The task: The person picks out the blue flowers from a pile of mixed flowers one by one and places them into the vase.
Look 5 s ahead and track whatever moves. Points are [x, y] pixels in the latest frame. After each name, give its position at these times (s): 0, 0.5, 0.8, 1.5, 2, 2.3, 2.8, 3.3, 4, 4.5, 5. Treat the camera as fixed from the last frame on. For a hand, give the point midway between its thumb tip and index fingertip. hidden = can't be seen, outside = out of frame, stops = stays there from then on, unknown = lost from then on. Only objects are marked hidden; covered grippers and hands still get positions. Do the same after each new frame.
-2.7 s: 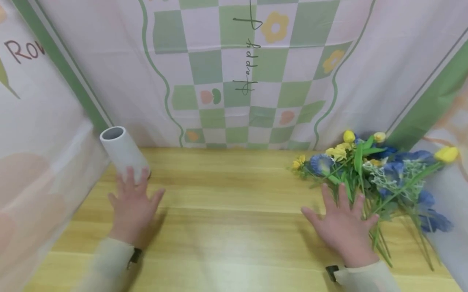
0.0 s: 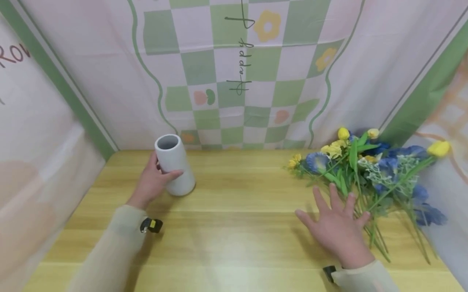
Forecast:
white ceramic vase: [175, 165] [190, 166] [203, 168] [218, 171] [224, 172] stops
left hand: [184, 159] [199, 161] [212, 161] [227, 165] [234, 165] [236, 165] [235, 165] [206, 172] [170, 183] [160, 189] [159, 191]
right hand: [316, 198] [313, 198] [312, 198] [313, 199] [313, 199] [315, 200] [319, 196] [334, 192] [380, 197] [384, 204] [388, 201]

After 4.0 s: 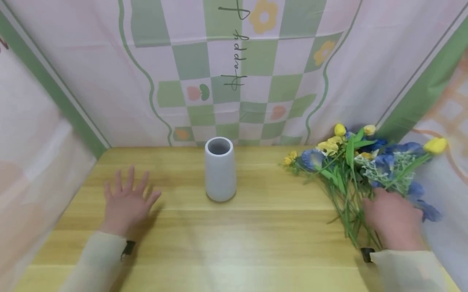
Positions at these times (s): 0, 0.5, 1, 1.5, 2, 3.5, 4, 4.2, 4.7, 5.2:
yellow tulip: [409, 169] [409, 168] [413, 169] [423, 165] [390, 157] [282, 192] stops
left hand: [163, 182] [153, 188] [152, 190] [151, 194] stops
right hand: [377, 195] [380, 202] [384, 198] [403, 192] [393, 188] [336, 198] [370, 200] unknown

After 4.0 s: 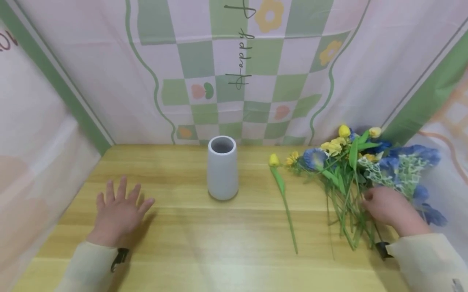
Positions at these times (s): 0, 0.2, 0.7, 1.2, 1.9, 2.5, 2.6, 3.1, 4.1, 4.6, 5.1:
yellow tulip: [353, 157] [353, 157] [353, 158] [347, 153] [289, 183] [278, 194] stops
pale yellow tulip: [364, 144] [364, 144] [364, 144] [364, 144] [364, 144] [364, 144] [364, 144] [364, 144] [363, 144] [338, 143] [310, 141]

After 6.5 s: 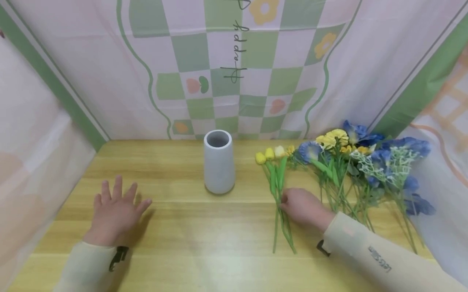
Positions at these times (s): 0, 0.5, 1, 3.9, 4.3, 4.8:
pale yellow tulip: [280, 185] [271, 165] stops
small yellow flower sprig: [292, 155] [292, 155] hidden [283, 165] stops
blue iris flower: [357, 134] [357, 134] [357, 134] [356, 124] [358, 103] [351, 93]
right hand: [292, 205] [321, 192] unknown

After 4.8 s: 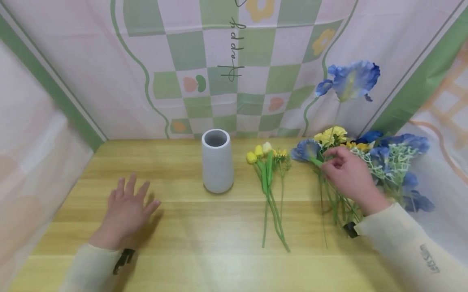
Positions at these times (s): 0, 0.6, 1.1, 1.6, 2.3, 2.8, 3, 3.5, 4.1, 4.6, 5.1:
white ceramic vase: [217, 161] [217, 161] [217, 161] [217, 161] [218, 161] [218, 163] [219, 164] [220, 170] stops
blue iris flower: [348, 91] [266, 85] [219, 97] [194, 103] [168, 87] [137, 57] [131, 38] [160, 32] [169, 66] [188, 95] [209, 118]
left hand: [163, 191] [214, 193] [241, 181] [234, 179] [211, 157] [205, 140] [204, 127] [212, 116] [215, 123] [220, 126] [223, 133]
right hand: [331, 159] [276, 175] [246, 187] [240, 185] [230, 152] [229, 152] [229, 153] [230, 161] stops

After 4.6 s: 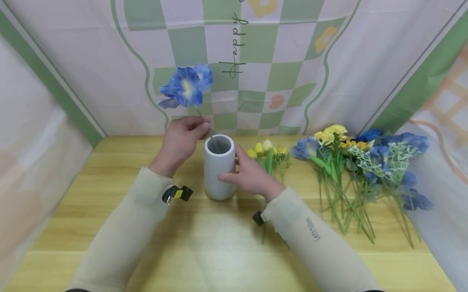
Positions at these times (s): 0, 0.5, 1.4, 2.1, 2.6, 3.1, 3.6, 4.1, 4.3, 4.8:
blue iris flower: [189, 92] [209, 115] [214, 114] stops
yellow carnation: [335, 131] [335, 131] [335, 131] [335, 131] [335, 131] [335, 131] [334, 131] [346, 119] [338, 119] [307, 133]
left hand: [220, 123] [224, 130] [213, 151] [190, 174] [178, 171] [171, 173] [168, 175] stops
right hand: [231, 159] [231, 159] [231, 159] [246, 166] [285, 169] [346, 194] [353, 189] [361, 183] [352, 185] [321, 201]

